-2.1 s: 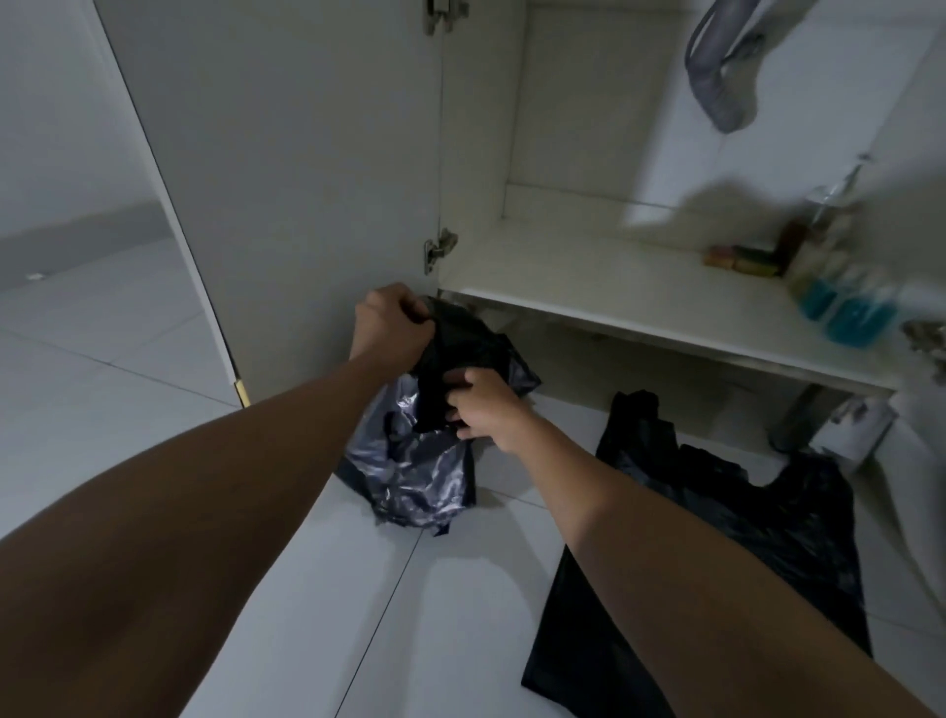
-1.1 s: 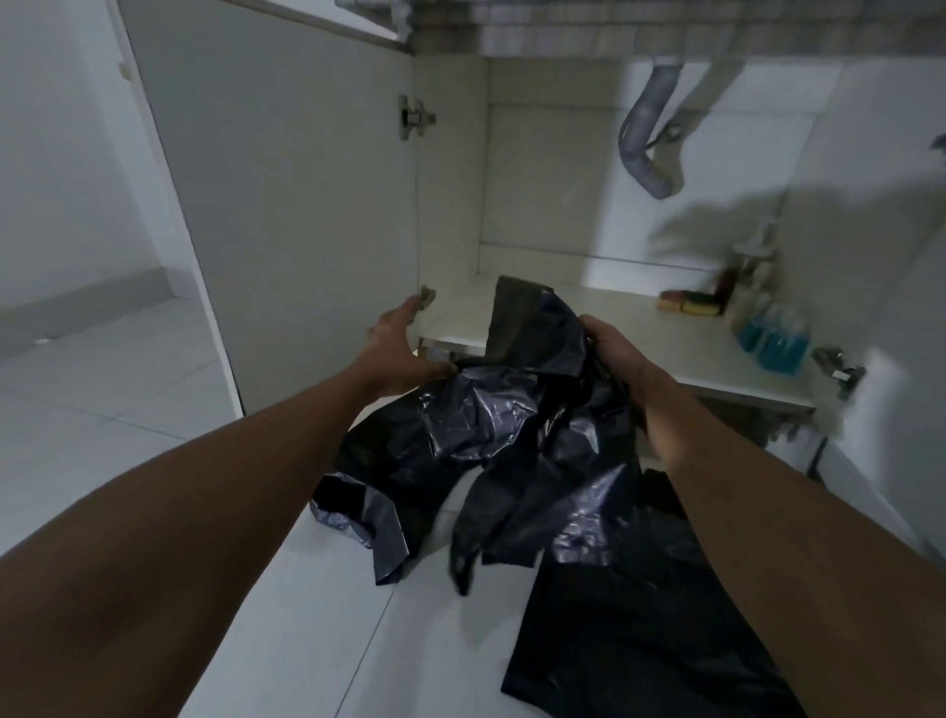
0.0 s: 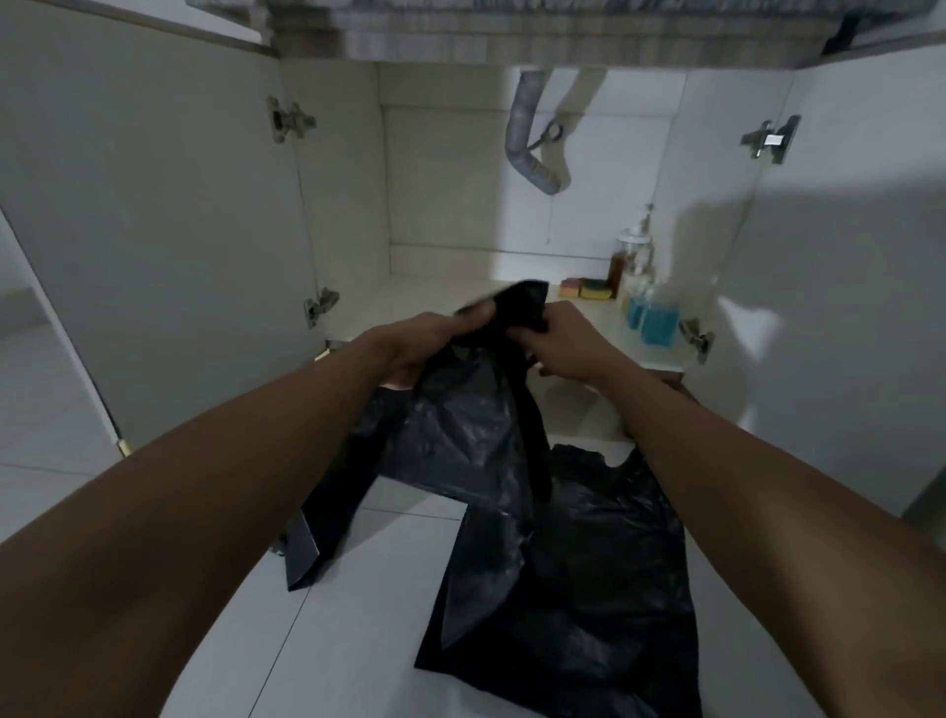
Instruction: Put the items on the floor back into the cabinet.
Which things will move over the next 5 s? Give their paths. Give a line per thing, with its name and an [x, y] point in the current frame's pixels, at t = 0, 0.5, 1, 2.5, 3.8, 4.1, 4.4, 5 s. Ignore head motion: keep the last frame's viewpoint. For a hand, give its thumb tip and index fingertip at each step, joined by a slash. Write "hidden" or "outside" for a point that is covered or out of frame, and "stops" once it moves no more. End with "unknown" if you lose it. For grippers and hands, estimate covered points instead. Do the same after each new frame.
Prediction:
black plastic bag: [473, 429] [559, 458] [598, 395] [568, 548] [585, 573] [593, 564] [581, 560] [581, 541]
left hand: [502, 317]/[498, 361] [442, 352]/[444, 347] [529, 297]/[518, 299] [447, 563]/[423, 530] [572, 572]/[548, 525] [626, 546]/[592, 496] [635, 548]/[598, 504] [637, 546]/[597, 501]
right hand: [506, 335]/[513, 336] [638, 326]/[654, 343] [702, 285]/[685, 298] [653, 595]/[648, 545] [649, 573]/[658, 557] [643, 495]/[650, 491] [644, 465]/[650, 466] [660, 442]/[669, 430]

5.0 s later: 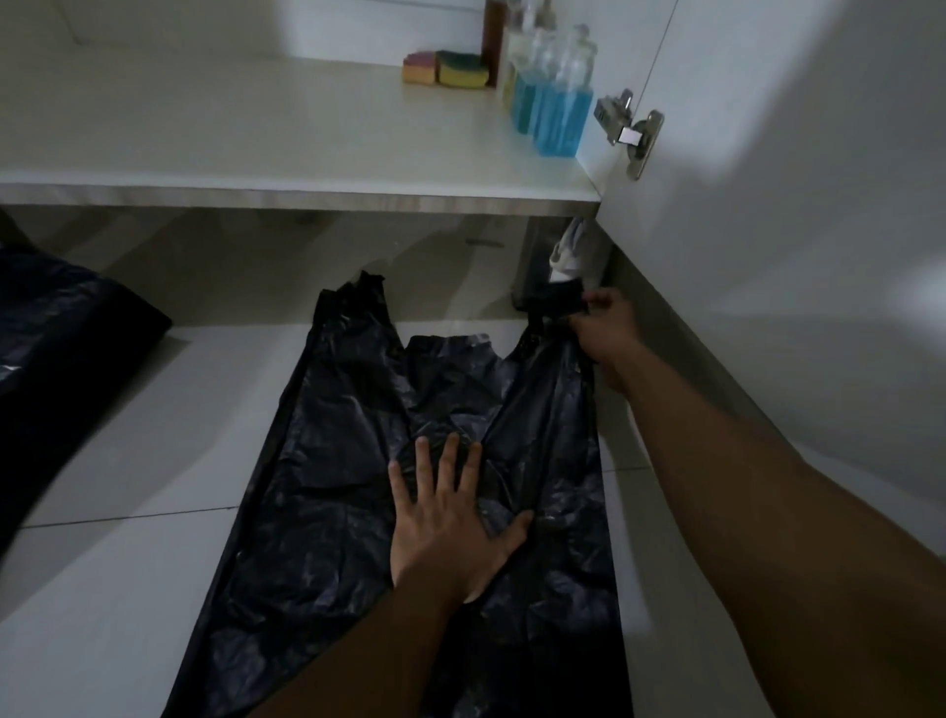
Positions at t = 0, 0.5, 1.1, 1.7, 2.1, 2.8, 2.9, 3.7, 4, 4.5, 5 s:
black plastic bag: [443, 518] [439, 539] [447, 559] outside stops
black plastic bag: [52, 370] [52, 370] [52, 370] [52, 370] [52, 370] outside outside hidden hidden outside [427, 339]
left hand: [533, 509]/[472, 435] [542, 520]/[466, 428] [487, 516]/[452, 481] outside outside outside outside unknown
right hand: [565, 325]/[578, 303] [521, 450]/[520, 444] [519, 455]/[515, 441] [207, 317]/[226, 301] outside outside outside unknown

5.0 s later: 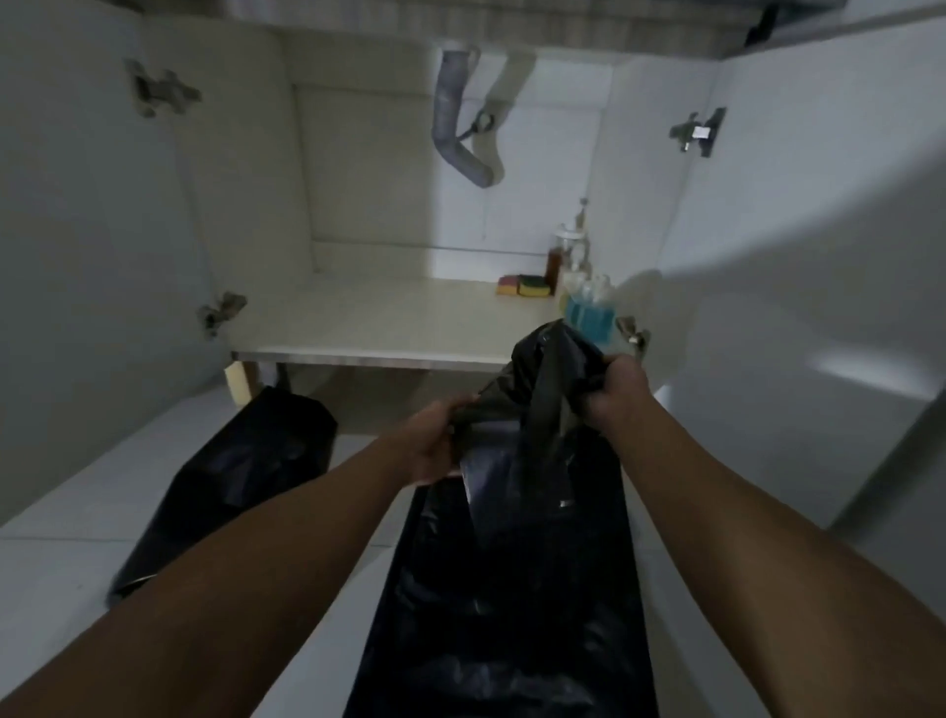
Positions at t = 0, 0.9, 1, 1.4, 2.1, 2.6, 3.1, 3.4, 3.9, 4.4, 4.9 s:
black plastic bag: [525, 437] [530, 505] [522, 541] [519, 608] [513, 618] [521, 603] [512, 586] [512, 582] [510, 583] [517, 598] [508, 595]
left hand: [482, 402]/[499, 424] [456, 501]/[454, 474] [449, 524]/[450, 498] [444, 555]/[448, 548] [477, 550]/[452, 512] [576, 588]/[537, 535] [575, 588]/[536, 533] [574, 587]/[535, 531] [574, 587]/[535, 531] [566, 569]/[525, 517] [467, 623]/[472, 530]
right hand: [588, 362]/[570, 349] [620, 496]/[604, 485] [622, 508]/[616, 507] [591, 547]/[581, 512] [588, 530]/[597, 532] [591, 493]/[594, 489] [596, 432]/[588, 444] [583, 441]/[580, 452] [600, 427]/[610, 419] [546, 536]/[563, 519] [530, 584]/[544, 522]

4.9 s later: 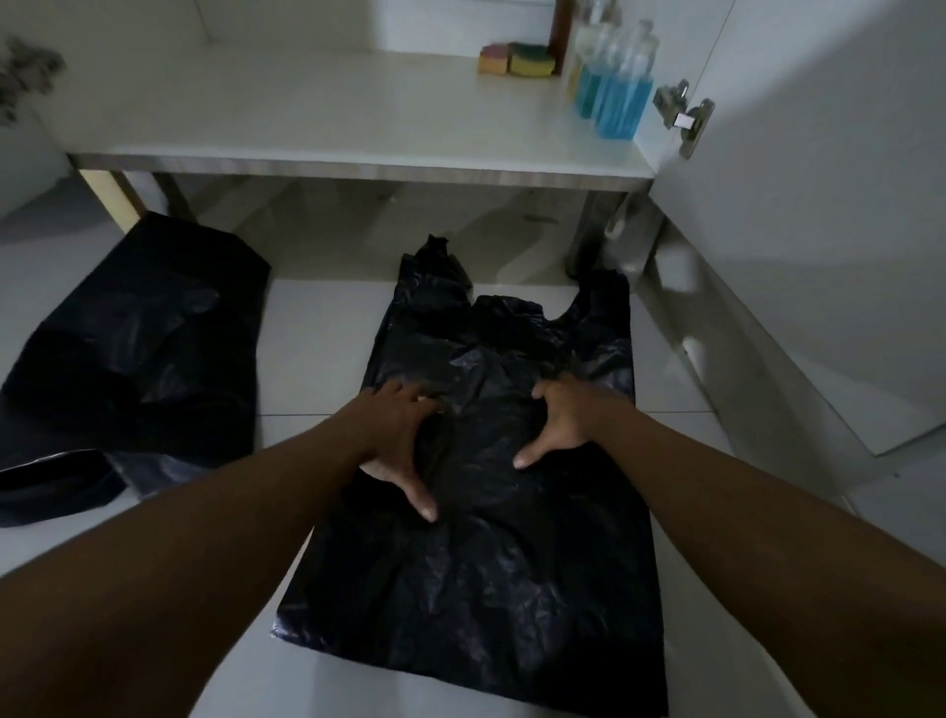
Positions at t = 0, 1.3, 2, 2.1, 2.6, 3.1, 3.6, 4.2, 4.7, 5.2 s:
black plastic bag: [488, 481] [434, 465] [434, 465] [434, 465] [434, 465] [434, 465] [434, 465] [434, 465] [434, 465] hidden
black plastic bag: [148, 363] [148, 363] [137, 357] [124, 339] [104, 243] [141, 152] [484, 268] [491, 358] [500, 415] [494, 470]
left hand: [435, 513]/[445, 400] [109, 374]/[69, 321] outside outside outside outside [273, 188]/[335, 327] [401, 298]/[416, 268] [404, 399]/[410, 345] [396, 450]/[407, 417]
right hand: [516, 463]/[536, 387] [190, 414]/[210, 353] [96, 365]/[122, 382] [64, 296]/[99, 316] outside/[126, 252] [139, 155]/[165, 155] [554, 20]/[517, 15] [629, 301]/[625, 272] [620, 392]/[622, 356] [605, 408]/[607, 372]

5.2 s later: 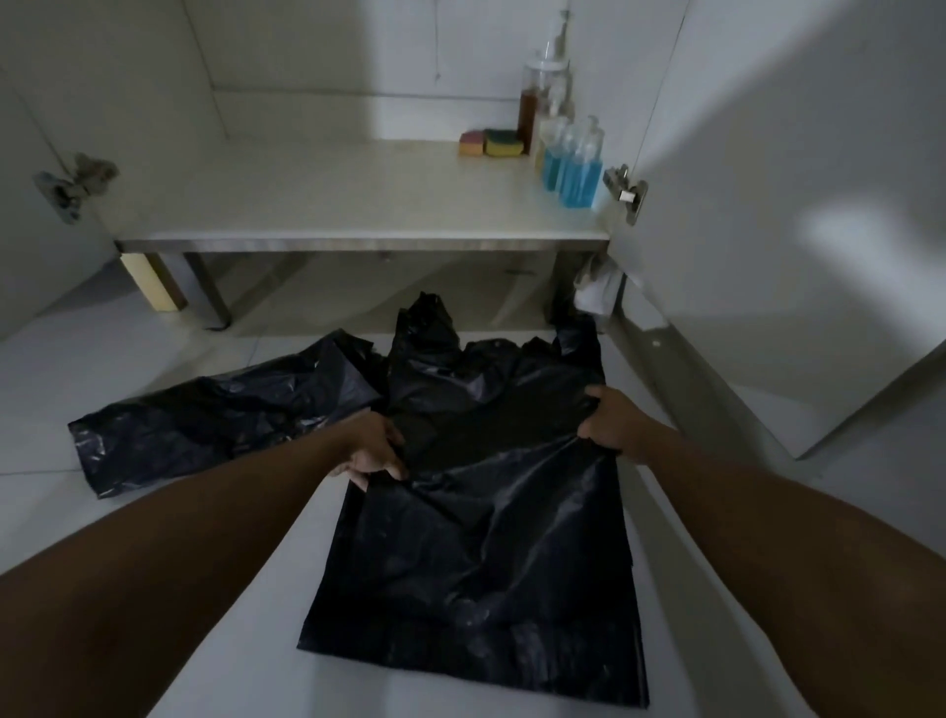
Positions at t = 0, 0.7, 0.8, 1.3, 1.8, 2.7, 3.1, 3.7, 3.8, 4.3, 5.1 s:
left hand: [400, 478]/[408, 448] [374, 505]/[386, 484] [375, 505]/[388, 484] [385, 511]/[393, 477] [384, 517]/[391, 478] [488, 564]/[494, 473] [543, 501]/[516, 433] [567, 505]/[532, 438] stops
right hand: [581, 431]/[582, 400] [565, 483]/[558, 462] [580, 483]/[563, 458] [566, 503]/[546, 484] [566, 483]/[568, 501] [591, 436]/[598, 442] [587, 412]/[603, 400] [559, 374]/[561, 372] [557, 359]/[559, 357] [550, 347]/[545, 329] [556, 340]/[589, 355]

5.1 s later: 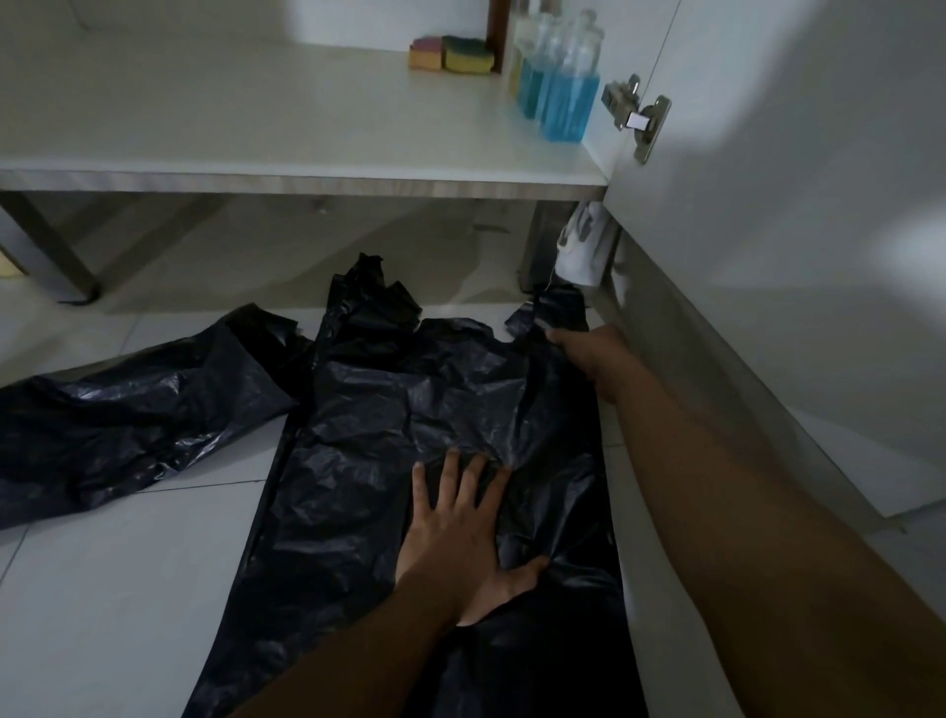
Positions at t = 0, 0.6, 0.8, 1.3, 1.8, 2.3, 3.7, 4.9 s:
black plastic bag: [436, 526] [438, 519] [434, 514] [436, 507] [437, 507] [437, 503] [437, 501] [428, 491]
left hand: [551, 554]/[506, 455] [550, 555]/[506, 456] [550, 552]/[506, 451] [552, 552]/[508, 453] [550, 553]/[507, 454] [550, 553]/[507, 453] [499, 511]/[480, 478] [348, 299]/[335, 277]
right hand: [536, 325]/[575, 340] [560, 317]/[561, 296] [578, 306]/[564, 285] [620, 282]/[612, 282] [547, 326]/[561, 334] [559, 289]/[559, 264] [455, 408]/[462, 384] [457, 410]/[467, 379]

